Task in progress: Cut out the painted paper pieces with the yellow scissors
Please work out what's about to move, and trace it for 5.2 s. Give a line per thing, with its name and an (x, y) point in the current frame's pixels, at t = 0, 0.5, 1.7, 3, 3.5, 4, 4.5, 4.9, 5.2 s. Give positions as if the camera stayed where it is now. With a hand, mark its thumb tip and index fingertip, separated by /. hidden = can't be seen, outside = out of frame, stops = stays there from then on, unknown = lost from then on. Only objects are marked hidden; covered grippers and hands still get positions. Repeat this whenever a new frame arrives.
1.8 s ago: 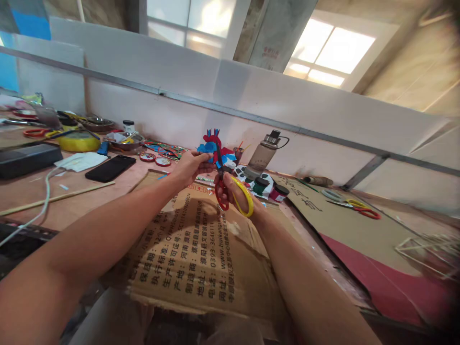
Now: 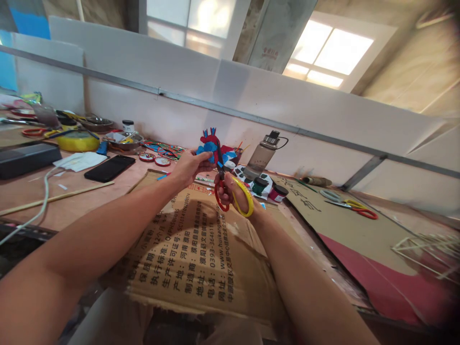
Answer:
red and blue painted paper piece: (213, 149) (214, 150) (215, 150) (215, 149) (215, 151) (218, 155) (218, 161) (220, 163) (221, 164)
left hand: (216, 154)/(208, 154) (216, 155)/(208, 155) (218, 154)/(211, 155) (219, 156)/(212, 156) (215, 149)/(210, 149) (219, 159)/(210, 153) (219, 158)/(212, 161) (223, 158)/(218, 161) (224, 160)/(220, 161)
right hand: (223, 171)/(217, 185) (224, 170)/(217, 183) (229, 168)/(218, 182) (228, 169)/(218, 181) (226, 171)/(219, 181) (233, 169)/(221, 179) stops

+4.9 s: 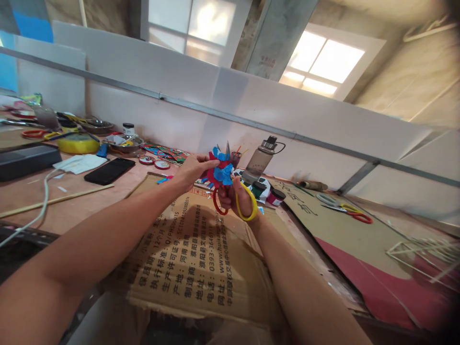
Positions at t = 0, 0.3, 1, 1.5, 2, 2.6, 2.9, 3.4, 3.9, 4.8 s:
right hand: (236, 174)/(223, 188) (236, 174)/(221, 188) (235, 174)/(223, 187) (235, 174)/(222, 186) (234, 174)/(222, 186) (232, 175)/(224, 188) (232, 175)/(224, 188) (231, 176)/(225, 189) (227, 177)/(221, 193) (220, 191)/(221, 191)

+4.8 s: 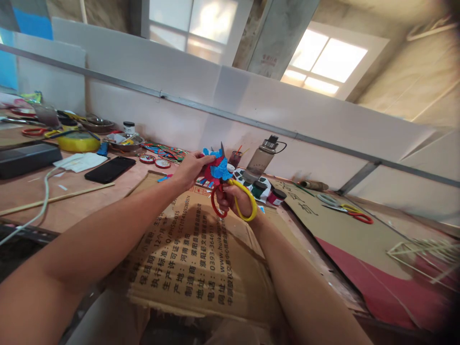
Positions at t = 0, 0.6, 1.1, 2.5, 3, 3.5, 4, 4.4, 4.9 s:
scissors with yellow and red handles: (226, 186) (227, 186) (226, 186) (227, 187) (227, 187) (227, 187) (228, 187) (230, 181) (245, 175)
red and blue painted paper piece: (216, 167) (219, 170) (219, 170) (220, 170) (220, 171) (220, 171) (219, 171) (211, 164) (216, 185)
left hand: (221, 157)/(211, 159) (224, 159)/(214, 163) (224, 159)/(215, 163) (222, 160)/(214, 163) (223, 160)/(214, 163) (222, 160)/(213, 163) (223, 160)/(212, 163) (212, 153)/(206, 155) (229, 181)/(217, 180)
right hand: (221, 190)/(222, 191) (221, 188)/(224, 188) (221, 188)/(223, 192) (220, 189)/(225, 195) (220, 188)/(227, 196) (219, 189)/(228, 199) (218, 187)/(226, 198) (219, 185)/(223, 178) (229, 171)/(234, 170)

